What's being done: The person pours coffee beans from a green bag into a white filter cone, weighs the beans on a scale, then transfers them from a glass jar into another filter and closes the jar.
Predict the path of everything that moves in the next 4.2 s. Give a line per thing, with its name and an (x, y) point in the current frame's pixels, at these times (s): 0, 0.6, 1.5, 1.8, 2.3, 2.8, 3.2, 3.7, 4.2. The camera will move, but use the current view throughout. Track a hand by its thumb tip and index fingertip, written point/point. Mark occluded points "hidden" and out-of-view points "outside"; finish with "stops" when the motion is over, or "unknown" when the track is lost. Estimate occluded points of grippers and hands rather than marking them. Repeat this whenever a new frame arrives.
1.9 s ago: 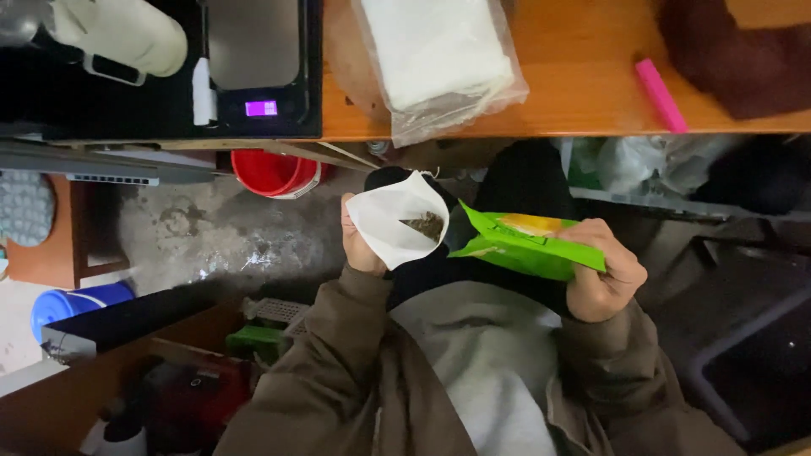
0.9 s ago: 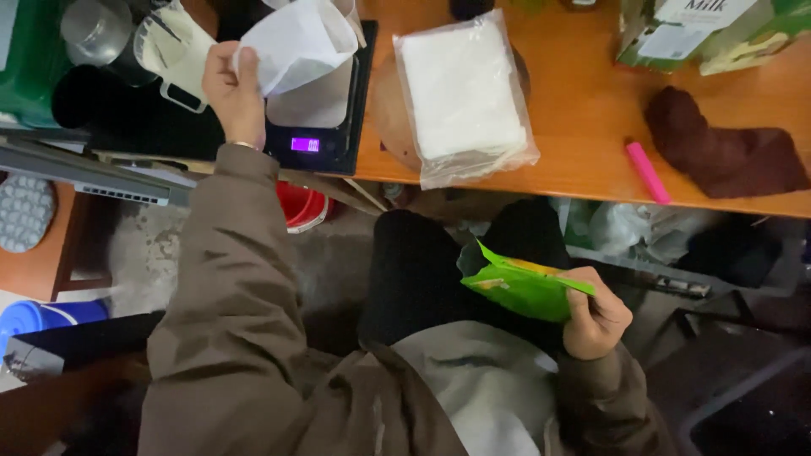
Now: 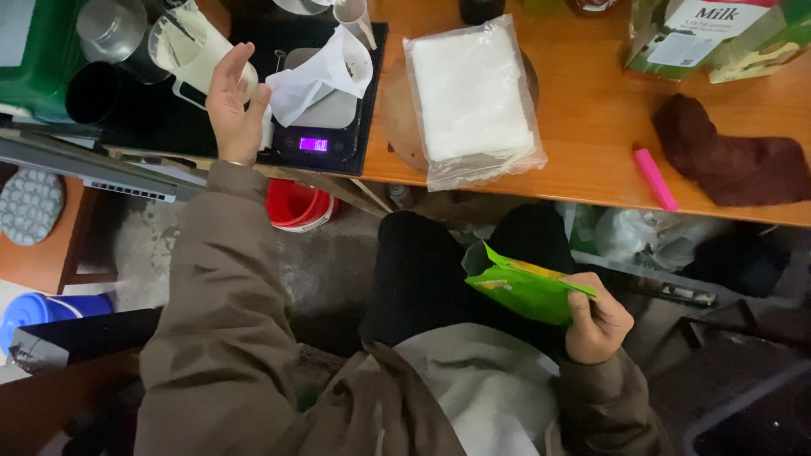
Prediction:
white filter bag: (319, 76) (319, 76) (319, 76) (321, 70) (317, 86) (430, 238) (463, 242) (469, 244) (478, 250)
left hand: (267, 85)/(244, 48) (269, 82)/(249, 49) (288, 85)/(274, 57) (291, 91)/(284, 70) (266, 97)/(266, 90) (365, 205)/(371, 218) (391, 208)/(405, 222) (391, 216)/(404, 225) (403, 220)/(419, 230)
right hand: (575, 292)/(563, 285) (575, 292)/(562, 286) (575, 292)/(563, 287) (575, 293)/(564, 288) (570, 291)/(565, 289) (572, 293)/(560, 289) (562, 289)/(555, 288) (552, 286)/(544, 287) (551, 285)/(544, 287)

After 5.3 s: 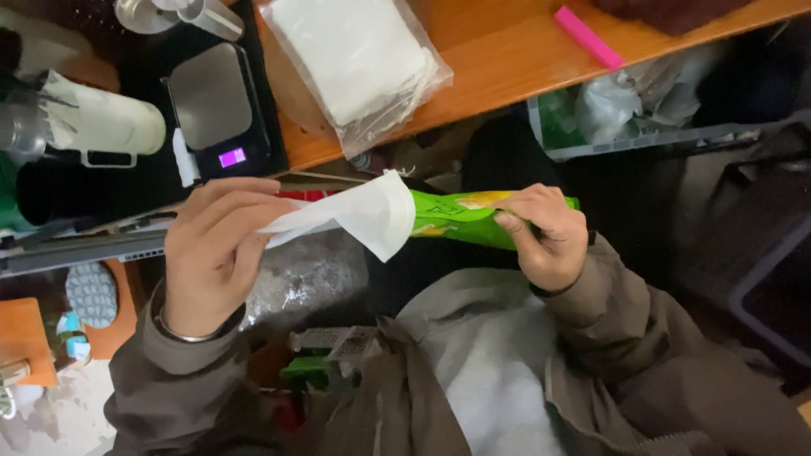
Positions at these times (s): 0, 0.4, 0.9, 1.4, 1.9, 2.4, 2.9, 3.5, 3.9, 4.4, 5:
white filter bag: (355, 213) (355, 213) (352, 214) (339, 216) (339, 224) (162, 99) (191, 90) (188, 103) stops
green pouch: (474, 218) (475, 218) (473, 219) (466, 218) (476, 225) (485, 217) (493, 215) (496, 218) (513, 222) (514, 228) (518, 228)
left hand: (275, 212)/(295, 211) (270, 213)/(292, 214) (271, 215)/(293, 216) (266, 204)/(275, 213) (299, 205)/(313, 212) (122, 132)/(136, 119) (183, 114)/(131, 91) (368, 228)/(369, 212) (452, 244)/(437, 231) (476, 234)/(470, 208) (484, 222)/(492, 214)
right hand: (499, 209)/(492, 212) (501, 210)/(493, 214) (502, 212)/(494, 216) (512, 210)/(503, 211) (529, 212)/(520, 217) (537, 205)/(529, 209) (543, 205)/(535, 206) (540, 206)/(535, 210) (558, 215)/(544, 220) (574, 209)/(560, 216) (548, 207)/(562, 174)

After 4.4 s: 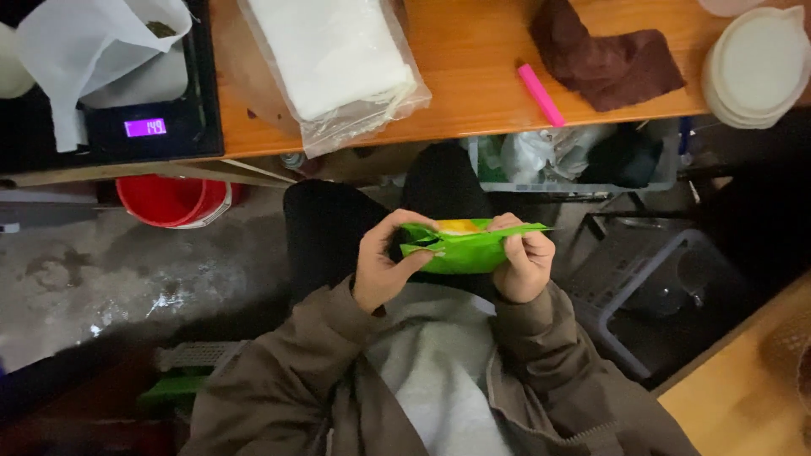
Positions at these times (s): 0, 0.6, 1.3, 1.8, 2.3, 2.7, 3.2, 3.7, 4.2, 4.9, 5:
pink bag clip: (540, 95) (540, 95) (540, 95) (540, 95) (540, 95) (540, 95) (541, 94) (492, 153) (493, 171) (456, 204) (453, 207)
left hand: (434, 248)/(430, 222) (440, 238)/(448, 230) (448, 229)/(456, 223) (453, 226)/(461, 228) (449, 222)/(460, 223) (440, 221)/(443, 234) (445, 219)/(448, 240) (442, 223)/(447, 238) (437, 221)/(442, 229) (457, 227)/(466, 220) (458, 227)/(467, 220)
right hand: (512, 234)/(498, 239) (495, 230)/(510, 203) (467, 236)/(483, 231) (470, 225)/(471, 217) (463, 224)/(471, 209) (501, 197)/(486, 181) (542, 100)/(551, 101) (506, 168)/(506, 162) (487, 188)/(486, 183) (478, 217)/(469, 209) (476, 219)/(464, 210)

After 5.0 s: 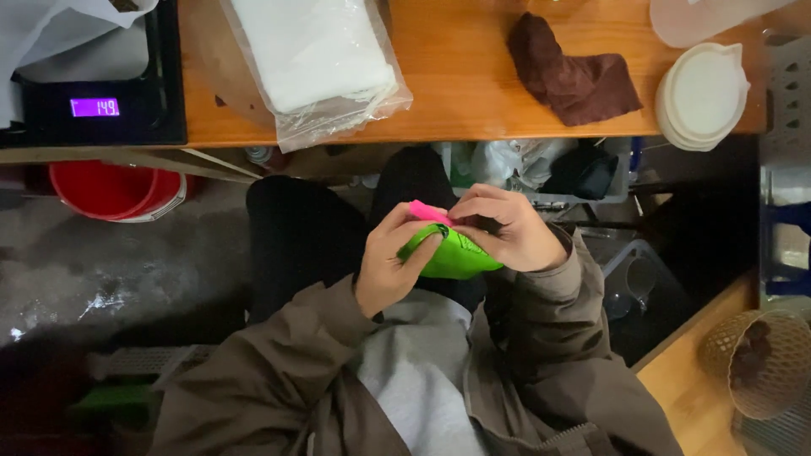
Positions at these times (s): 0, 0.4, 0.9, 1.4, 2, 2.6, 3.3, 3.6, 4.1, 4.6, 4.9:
green pouch: (450, 252) (444, 250) (439, 247) (435, 243) (436, 244) (437, 246) (441, 247) (444, 248) (448, 260) (435, 247) (446, 252)
pink bag clip: (432, 213) (424, 215) (419, 212) (418, 207) (418, 209) (422, 206) (499, 191) (520, 200) (453, 245) (431, 238) (445, 239)
left hand: (437, 233)/(447, 227) (419, 230)/(428, 224) (413, 228)/(419, 222) (412, 220)/(416, 214) (411, 222)/(415, 211) (421, 228)/(423, 219) (424, 231)/(432, 229) (428, 239)/(436, 235) (447, 250)/(454, 240) (435, 240)/(445, 231) (435, 240)/(446, 235)
right hand: (454, 226)/(443, 217) (454, 231)/(447, 219) (453, 216)/(456, 206) (453, 211)/(458, 201) (443, 224)/(450, 207) (451, 205)/(447, 195) (510, 188)/(514, 180) (515, 195)/(535, 204) (448, 244)/(467, 241) (437, 249)/(435, 239) (441, 250)/(448, 224)

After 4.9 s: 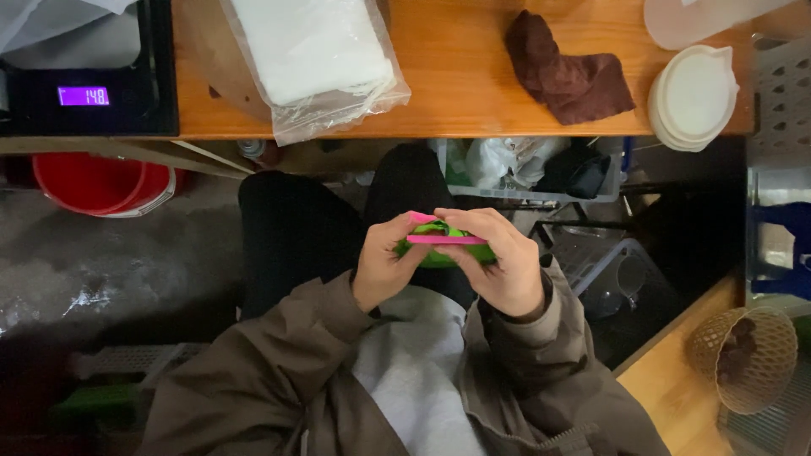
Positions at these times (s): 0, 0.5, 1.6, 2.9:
pink bag clip: (444, 233) (456, 239) (448, 244) (463, 218)
left hand: (432, 235)/(443, 230) (443, 244)/(447, 234) (434, 261)/(436, 226) unknown
right hand: (439, 245)/(446, 218) (449, 255)/(451, 219) (442, 249)/(438, 228) (476, 229)/(474, 219)

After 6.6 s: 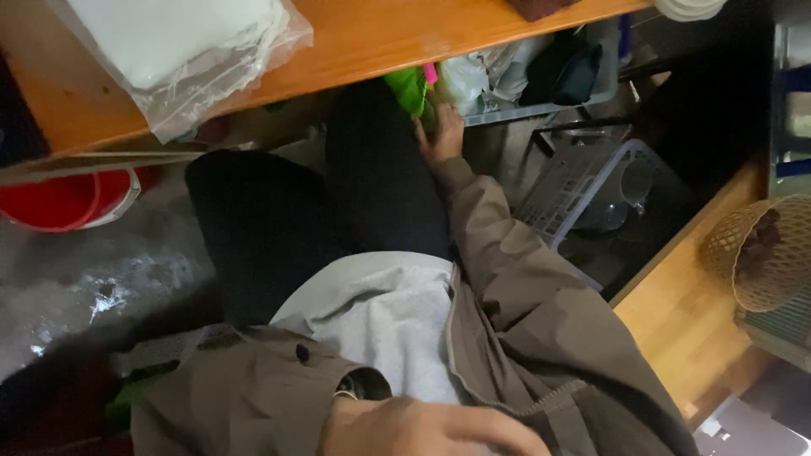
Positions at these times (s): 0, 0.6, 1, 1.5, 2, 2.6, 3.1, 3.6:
green pouch: (407, 89) (410, 85) (416, 94) (412, 94) (412, 86) (417, 89) (425, 93) (425, 93)
right hand: (410, 117)/(426, 103) (411, 115)/(428, 96) (417, 117)/(428, 93) (411, 122)/(426, 101) (409, 122)/(423, 108) (413, 120)/(429, 109) (454, 115)/(463, 99) (470, 107)/(475, 98)

